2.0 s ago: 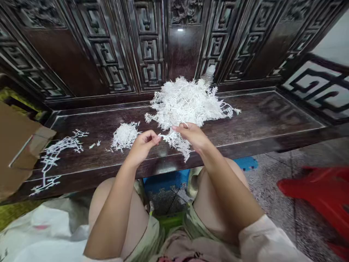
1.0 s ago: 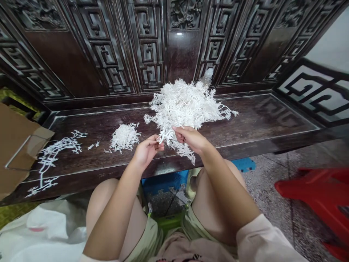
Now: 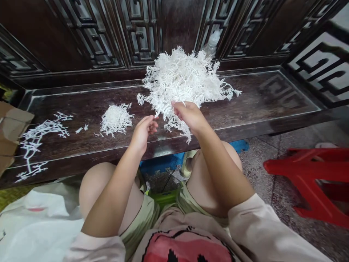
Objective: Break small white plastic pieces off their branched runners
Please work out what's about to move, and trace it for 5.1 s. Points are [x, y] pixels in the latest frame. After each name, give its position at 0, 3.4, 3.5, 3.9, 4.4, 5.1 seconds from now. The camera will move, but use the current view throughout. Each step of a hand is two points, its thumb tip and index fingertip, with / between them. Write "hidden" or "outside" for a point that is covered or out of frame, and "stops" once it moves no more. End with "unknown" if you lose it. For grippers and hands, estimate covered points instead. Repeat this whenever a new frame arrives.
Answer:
white plastic branched runner: [174, 118] [225, 110] [224, 111] [188, 122] [159, 125] [160, 123]
small white plastic piece: hidden hidden hidden [134, 133] [123, 114] hidden
right hand: [172, 101]/[177, 113] [235, 110]/[230, 112] [233, 109]/[229, 109] [194, 110]/[189, 116] [158, 112]/[160, 120] [160, 109]/[161, 117]

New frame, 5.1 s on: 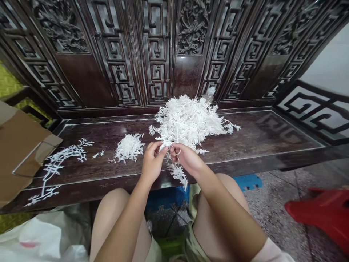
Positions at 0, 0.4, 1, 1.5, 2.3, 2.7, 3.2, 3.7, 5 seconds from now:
white plastic branched runner: [172, 154] [173, 154] [172, 151] [169, 153] [174, 171] [185, 166] [177, 165] [174, 167] [177, 164]
left hand: [166, 148]/[165, 145] [165, 150]/[165, 146] [162, 149]/[166, 145] [160, 152]/[166, 142] [161, 148]/[165, 151] [147, 144]/[150, 145] [162, 145]/[161, 156] [162, 149]/[166, 151] [124, 137]/[130, 137]
right hand: [173, 143]/[173, 150] [174, 147]/[175, 152] [175, 145]/[176, 144] [165, 151]/[163, 146] [170, 151]/[175, 157] [188, 142]/[187, 147] [170, 148]/[168, 154] [173, 145]/[173, 149] [179, 143]/[176, 146]

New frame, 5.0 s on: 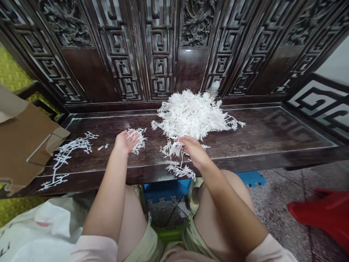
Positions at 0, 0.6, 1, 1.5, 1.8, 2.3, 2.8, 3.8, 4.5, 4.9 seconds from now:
white plastic branched runner: [177, 157] [176, 157] [176, 157] [174, 162] [174, 154] [177, 151] [182, 152] [177, 155] [175, 162] [174, 161]
left hand: [127, 131]/[133, 130] [128, 128]/[129, 126] [167, 140]/[170, 139] [172, 142]/[171, 142] [171, 140]/[171, 142] [166, 136]/[166, 139] [134, 125]/[133, 125] [170, 139]/[172, 144] [143, 128]/[145, 129] [139, 133]/[136, 132]
right hand: [179, 137]/[176, 140] [176, 137]/[173, 141] [175, 137]/[175, 141] [177, 134]/[177, 140] [171, 144]/[178, 143] [173, 140]/[173, 143] [180, 138]/[180, 142] [171, 141]/[173, 148] [174, 141]/[171, 145] [171, 142]/[170, 144]

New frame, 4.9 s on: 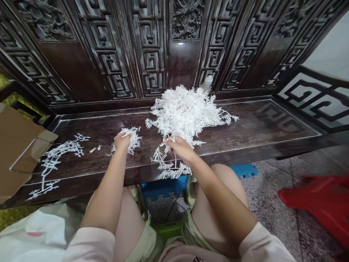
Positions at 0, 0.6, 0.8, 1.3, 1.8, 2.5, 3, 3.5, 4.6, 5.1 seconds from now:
white plastic branched runner: [170, 159] [171, 153] [168, 154] [166, 154] [180, 150] [174, 155] [171, 155] [171, 149] [174, 147] [174, 150]
left hand: [132, 132]/[129, 131] [163, 138]/[165, 141] [160, 136]/[162, 140] [149, 134]/[151, 137] [125, 134]/[123, 133] [174, 146]/[174, 147] [166, 138]/[166, 135] [162, 135]/[164, 131] [169, 139]/[168, 148] [138, 135]/[136, 141]
right hand: [165, 140]/[164, 143] [164, 140]/[165, 145] [162, 138]/[162, 144] [162, 138]/[161, 143] [175, 133]/[174, 137] [174, 130]/[173, 132] [170, 136]/[171, 135] [166, 139]/[167, 137] [171, 133]/[173, 136] [173, 132]/[175, 133]

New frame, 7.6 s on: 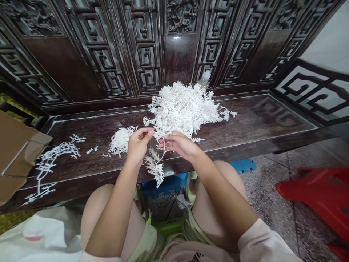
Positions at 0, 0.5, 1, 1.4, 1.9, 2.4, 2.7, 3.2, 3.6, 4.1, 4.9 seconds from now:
white plastic branched runner: [158, 156] [164, 155] [173, 150] [174, 148] [181, 144] [168, 158] [172, 154] [169, 146] [171, 151] [173, 148] [169, 150]
left hand: [154, 131]/[154, 129] [165, 137]/[166, 138] [170, 141]/[169, 142] [169, 141]/[170, 141] [170, 147]/[167, 146] [163, 141]/[160, 142] [164, 141]/[162, 142] [164, 141]/[164, 143] [162, 139]/[158, 141] [162, 139]/[162, 141] [157, 142]/[160, 145]
right hand: [164, 136]/[165, 136] [165, 133]/[164, 135] [171, 130]/[170, 132] [170, 131]/[169, 132] [183, 122]/[185, 122] [163, 136]/[162, 138] [163, 138]/[163, 139] [166, 135]/[167, 140] [164, 133]/[164, 136] [165, 131]/[166, 137] [161, 140]/[167, 142]

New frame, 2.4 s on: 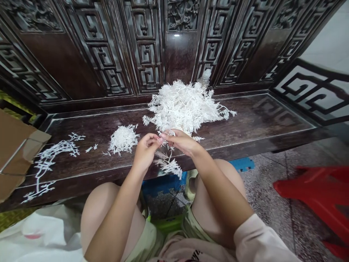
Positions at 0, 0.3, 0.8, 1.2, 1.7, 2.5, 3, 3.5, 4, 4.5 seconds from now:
white plastic branched runner: [169, 156] [172, 152] [169, 144] [171, 150] [174, 147] [169, 148] [168, 144] [163, 144] [170, 149] [170, 150]
left hand: [164, 139]/[161, 140] [165, 139]/[163, 140] [165, 140]/[164, 141] [163, 137]/[158, 139] [163, 138]/[163, 140] [158, 140]/[161, 143] [160, 139]/[163, 140] [153, 134]/[155, 135] [135, 134]/[135, 133] [124, 140]/[121, 138]
right hand: [164, 134]/[163, 136] [164, 136]/[164, 137] [167, 133]/[167, 138] [164, 132]/[164, 135] [166, 130]/[167, 135] [162, 139]/[167, 140] [164, 140]/[169, 143] [159, 137]/[162, 143] [172, 131]/[172, 138] [164, 136]/[168, 141]

